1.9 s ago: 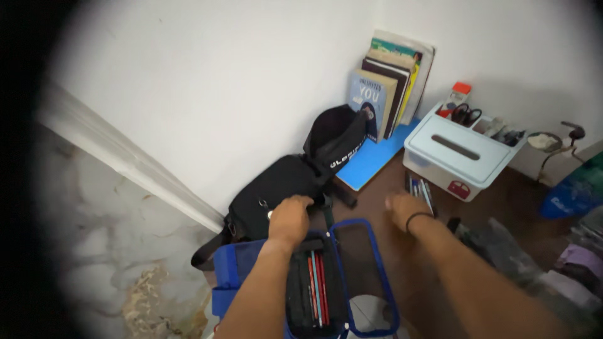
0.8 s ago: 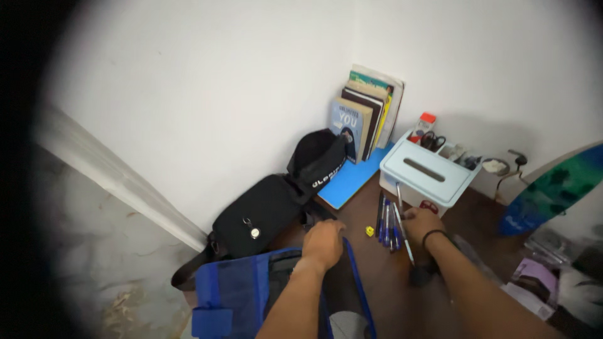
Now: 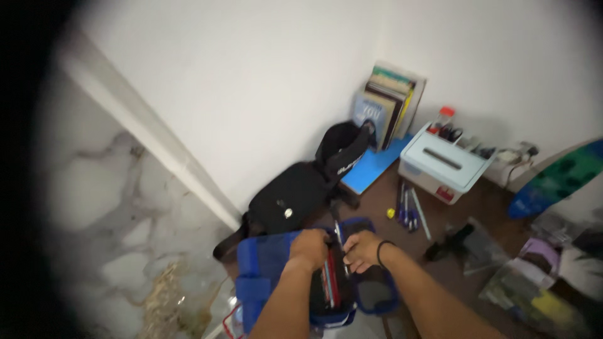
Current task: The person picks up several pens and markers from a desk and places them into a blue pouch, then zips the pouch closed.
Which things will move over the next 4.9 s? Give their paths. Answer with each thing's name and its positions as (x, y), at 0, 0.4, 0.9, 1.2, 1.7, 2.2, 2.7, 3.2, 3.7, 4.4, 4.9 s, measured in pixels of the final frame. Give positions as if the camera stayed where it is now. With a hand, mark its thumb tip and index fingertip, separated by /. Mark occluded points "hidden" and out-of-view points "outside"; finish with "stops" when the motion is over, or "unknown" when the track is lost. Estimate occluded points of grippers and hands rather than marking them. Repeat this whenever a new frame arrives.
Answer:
blue pouch: (316, 275) (316, 275) (316, 275) (316, 275) (316, 275) (334, 266) (342, 257) (347, 254) stops
clear pen with dark cap: (341, 247) (328, 280) (330, 267) (336, 271) (336, 268) (336, 268) (336, 268) hidden hidden hidden hidden
left hand: (325, 245)/(328, 239) (305, 275)/(312, 257) (328, 281)/(329, 282) (321, 275)/(321, 266) (309, 273)/(299, 264) (324, 263)/(319, 264) (332, 239)/(325, 234) (350, 168)/(353, 161) (421, 162)/(426, 156) (418, 188)/(424, 182) (383, 206)/(390, 205)
right hand: (347, 259)/(345, 252) (334, 288)/(332, 279) (329, 259)/(333, 252) (329, 267)/(336, 263) (331, 264)/(339, 260) (371, 257)/(378, 254) (381, 236)/(386, 228) (413, 176)/(415, 165) (507, 183)/(514, 170) (475, 203)/(478, 198) (426, 217)/(429, 215)

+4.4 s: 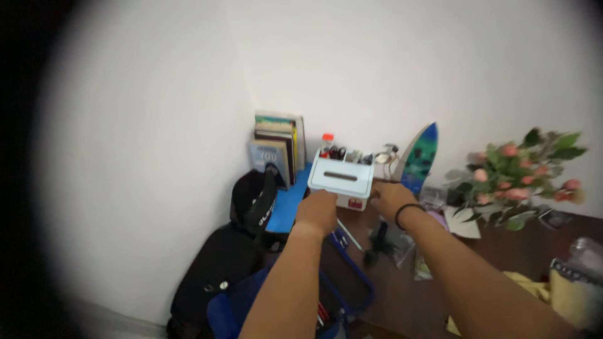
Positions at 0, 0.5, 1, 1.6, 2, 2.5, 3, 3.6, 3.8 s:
pale blue pencil: (350, 235) (350, 235) (330, 209) (295, 228) (287, 279) (286, 261) (292, 279) (296, 302) (297, 303)
left hand: (329, 208)/(332, 201) (309, 234)/(313, 230) (303, 225)/(301, 222) (288, 231)/(284, 215) (287, 278)/(286, 272) (290, 264)/(291, 263) (278, 303)/(285, 293) (276, 307)/(282, 302) (279, 306)/(283, 300)
right hand: (374, 201)/(375, 196) (347, 227)/(348, 223) (343, 227)/(338, 222) (306, 241)/(305, 243) (292, 243)/(292, 243) (288, 246)/(289, 251) (292, 271)/(295, 271) (294, 284)/(302, 284) (297, 293)/(302, 288)

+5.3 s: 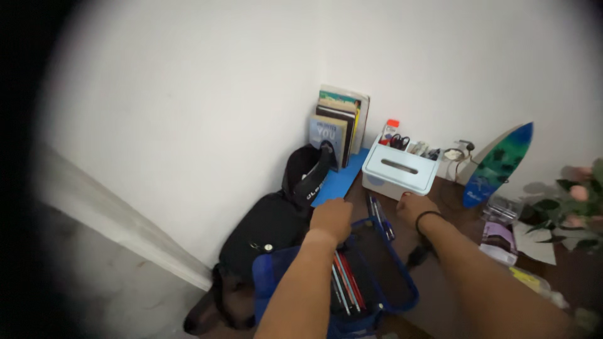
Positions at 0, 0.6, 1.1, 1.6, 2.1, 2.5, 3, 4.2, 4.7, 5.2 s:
pair of blue ballpoint pens: (385, 221) (385, 221) (386, 213) (383, 185) (340, 247) (339, 273) (335, 273) (340, 286) (335, 277) hidden
left hand: (345, 220)/(347, 216) (352, 233)/(353, 227) (347, 227)/(345, 225) (373, 183)/(372, 186) (338, 247)/(332, 245) (332, 261)/(330, 256) (323, 273)/(319, 267) (335, 263)/(337, 254) (330, 286)/(333, 267) (352, 234)/(349, 234)
right hand: (402, 208)/(404, 208) (381, 219)/(386, 218) (393, 222)/(397, 221) (381, 191)/(381, 191) (354, 249)/(352, 245) (353, 259)/(352, 251) (345, 265)/(348, 257) (344, 268)/(341, 264) (347, 280)/(354, 282) (379, 233)/(381, 234)

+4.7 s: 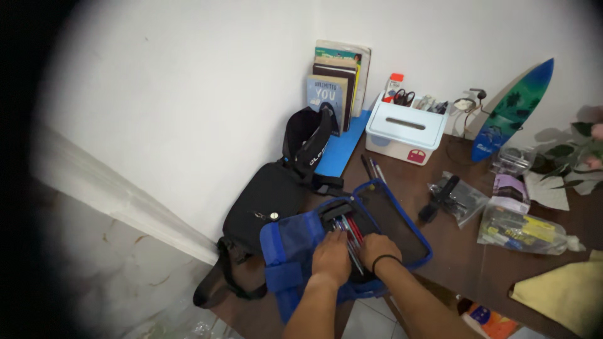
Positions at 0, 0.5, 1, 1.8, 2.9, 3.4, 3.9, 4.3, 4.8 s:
blue and white pen: (380, 174) (380, 174) (378, 170) (388, 141) (360, 190) (360, 239) (365, 247) hidden hidden
left hand: (342, 252)/(344, 233) (363, 199)/(359, 200) (374, 188)/(373, 175) (369, 164)/(367, 164) (344, 169)/(343, 164) (343, 244)/(347, 234) (359, 201)/(354, 203) (354, 180)/(357, 179) (360, 183)/(359, 182)
right hand: (359, 246)/(366, 248) (388, 199)/(391, 200) (380, 174)/(387, 174) (383, 150)/(387, 150) (365, 204)/(361, 199) (369, 249)/(368, 246) (385, 204)/(391, 205) (376, 167)/(382, 165) (371, 174)/(375, 173)

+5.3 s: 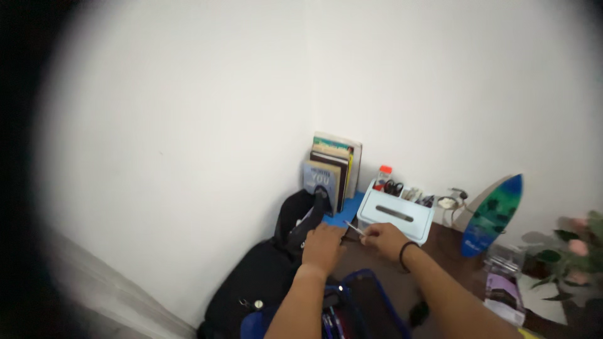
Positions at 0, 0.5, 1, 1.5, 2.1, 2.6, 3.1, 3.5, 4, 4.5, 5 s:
clear pen with blue cap: (358, 231) (394, 196) (348, 239) (357, 283) (343, 330) (340, 331) (342, 325) outside outside hidden hidden
black pen: (347, 239) (328, 268) (310, 274) (318, 309) outside (327, 338) hidden hidden hidden hidden hidden
left hand: (344, 249)/(342, 230) (333, 250)/(336, 252) (308, 258)/(300, 265) (320, 287)/(307, 290) (327, 326)/(319, 330) (328, 327)/(318, 337) (320, 334)/(317, 331) (312, 288)/(311, 283) (321, 288)/(323, 283) (324, 291)/(327, 286) (315, 293)/(315, 293)
right hand: (363, 241)/(364, 239) (391, 197)/(388, 197) (350, 245)/(340, 235) (359, 300)/(359, 289) (352, 331)/(356, 328) outside outside (378, 287)/(382, 287) (356, 262)/(358, 260) (360, 261)/(364, 260) (338, 301)/(338, 303)

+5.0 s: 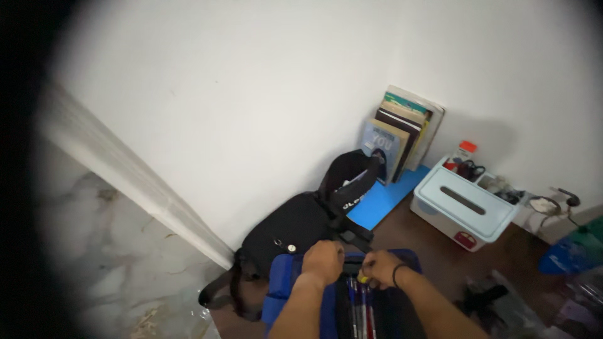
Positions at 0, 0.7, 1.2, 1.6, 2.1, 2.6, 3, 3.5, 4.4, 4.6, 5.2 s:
left hand: (342, 255)/(342, 254) (323, 240)/(320, 241) (322, 239)/(320, 238) (328, 254)/(325, 250) (333, 259)/(338, 237) (375, 273)/(376, 246) (482, 315)/(482, 285) (517, 328)/(503, 317) (359, 331)/(359, 325) outside/(343, 338) outside
right hand: (363, 268)/(363, 270) (368, 251)/(379, 255) (390, 228)/(397, 225) (409, 262)/(417, 257) (405, 267)/(412, 252) (448, 288)/(450, 263) outside outside (428, 313)/(425, 315) (405, 326)/(402, 324) outside/(420, 313)

